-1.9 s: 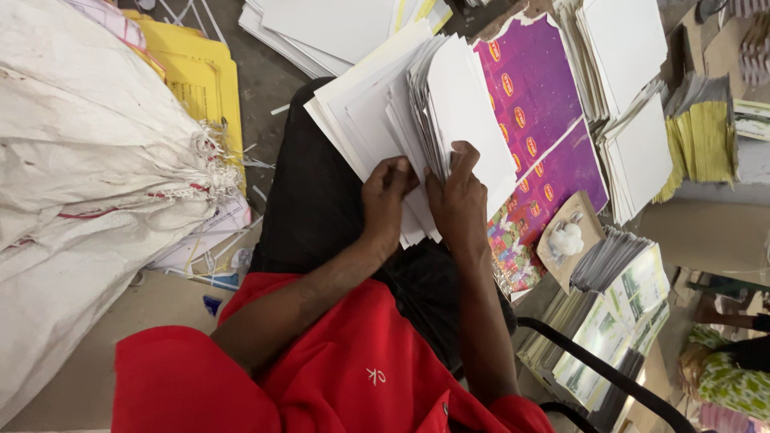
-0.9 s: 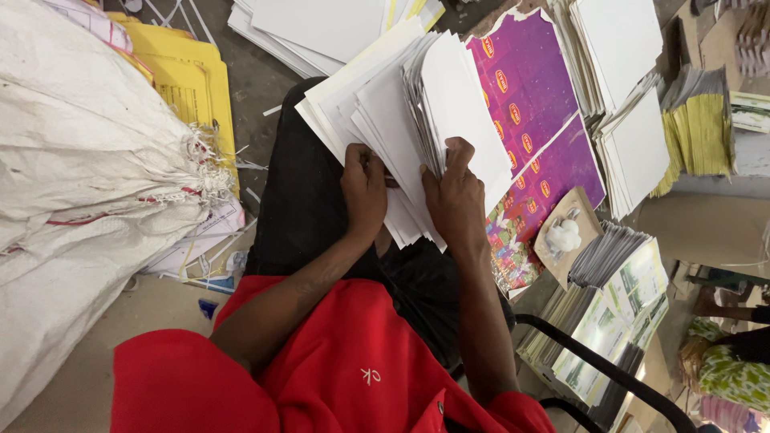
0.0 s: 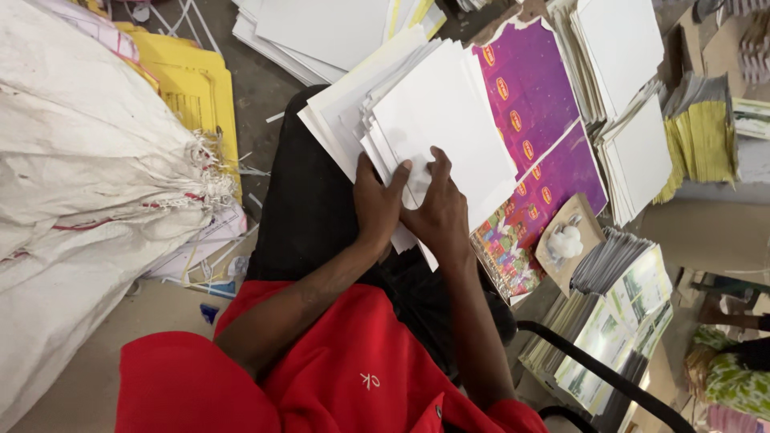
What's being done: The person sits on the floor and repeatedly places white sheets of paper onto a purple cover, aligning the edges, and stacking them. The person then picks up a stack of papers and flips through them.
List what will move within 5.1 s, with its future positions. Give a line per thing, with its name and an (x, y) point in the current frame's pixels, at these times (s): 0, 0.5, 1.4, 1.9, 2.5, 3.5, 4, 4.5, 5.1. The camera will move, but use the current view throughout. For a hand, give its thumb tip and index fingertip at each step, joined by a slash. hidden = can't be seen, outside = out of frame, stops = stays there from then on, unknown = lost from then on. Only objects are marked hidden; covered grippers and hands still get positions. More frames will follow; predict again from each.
thick stack of white paper sheets: (440, 135) (465, 145) (569, 339) (495, 302) (531, 326) (522, 341) (509, 340) (513, 345) (507, 354)
single white paper sheet: hidden (388, 125) (388, 125) (388, 125) (388, 125) (388, 125) (388, 125) (398, 128) (321, 58)
left hand: (408, 163)/(388, 150) (444, 189)/(416, 162) (537, 338)/(550, 289) (512, 267)/(516, 276) (505, 278)/(500, 296) (491, 275)/(494, 278) (378, 114)/(358, 70) (371, 114)/(357, 69) (269, 47)/(250, 22)
right hand: (391, 200)/(435, 148) (474, 191)/(520, 151) (590, 361)/(649, 295) (535, 323)/(588, 293) (536, 349)/(599, 348) (530, 365)/(584, 336) (524, 375)/(567, 343) (517, 375)/(564, 345) (515, 388)/(555, 349)

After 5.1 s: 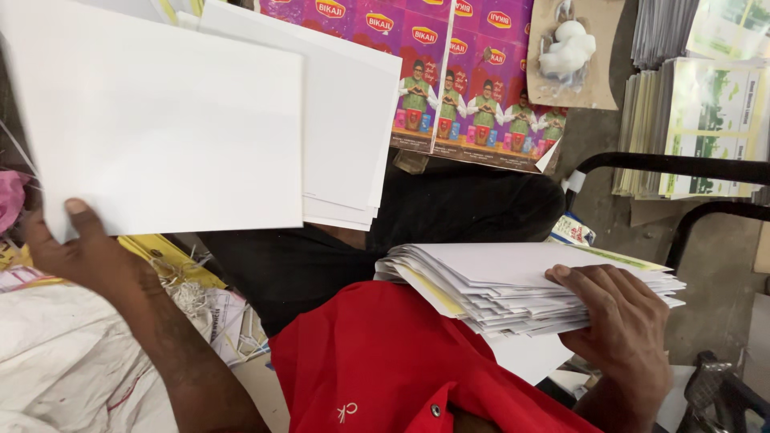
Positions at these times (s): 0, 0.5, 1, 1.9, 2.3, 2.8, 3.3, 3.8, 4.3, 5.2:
thick stack of white paper sheets: (523, 286) (523, 279) (520, 271) (512, 263) (483, 233) (460, 193) stops
thinner stack of white-backed printed sheets: (325, 132) (325, 132) (325, 132) (325, 132) (325, 132) (325, 132) (325, 132) (325, 132) (325, 132) (237, 118)
single white paper sheet: (162, 126) (221, 82) (276, 100) (283, 102) (284, 99) (286, 100) (241, 74) (428, 125) (490, 176) (474, 179)
left hand: (82, 195)/(49, 191) (127, 135)/(110, 132) (190, 140)/(172, 132) (209, 144)/(174, 134) (211, 145)/(176, 136) (204, 140)/(172, 132) (130, 125)/(65, 103) (309, 117)/(275, 79) (203, 114)/(167, 88) (180, 139)/(144, 132)
right hand: (559, 307)/(566, 263) (550, 291)/(567, 253) (543, 282)/(565, 240) (539, 276)/(555, 232) (525, 229)/(553, 166) (470, 155)/(463, 92) (472, 134)/(499, 49) (494, 173)/(552, 92) (509, 225)/(565, 207) (511, 217)/(581, 194)

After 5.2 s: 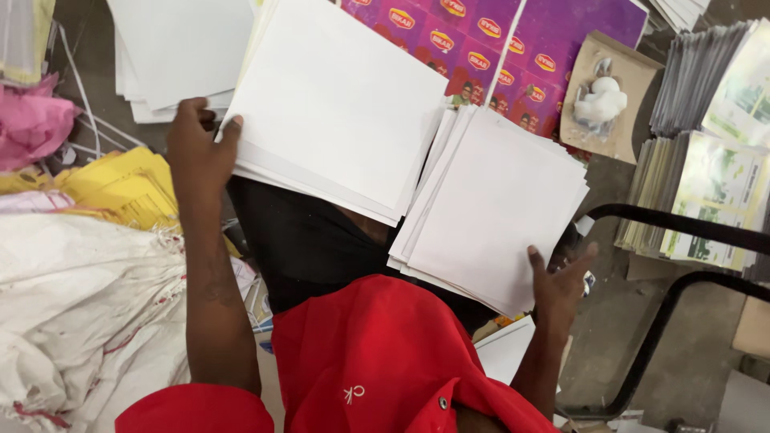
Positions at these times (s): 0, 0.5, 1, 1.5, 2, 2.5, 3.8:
thinner stack of white-backed printed sheets: (334, 108) (340, 115) (232, 69) (404, 286) (296, 140) (287, 167) (290, 164)
single white paper sheet: (496, 210) (496, 231) stops
left hand: (240, 118)/(207, 105) (289, 102)/(283, 80) (193, 187)/(119, 150) (298, 330)/(311, 313) (278, 230)/(247, 214) (283, 233)/(255, 222) (279, 227)/(257, 226)
right hand: (528, 253)/(598, 243) (534, 239)/(610, 222) (459, 249)/(456, 204) (429, 257)/(392, 208) (388, 192)/(421, 157) (461, 248)/(544, 208) (548, 221)/(604, 218)

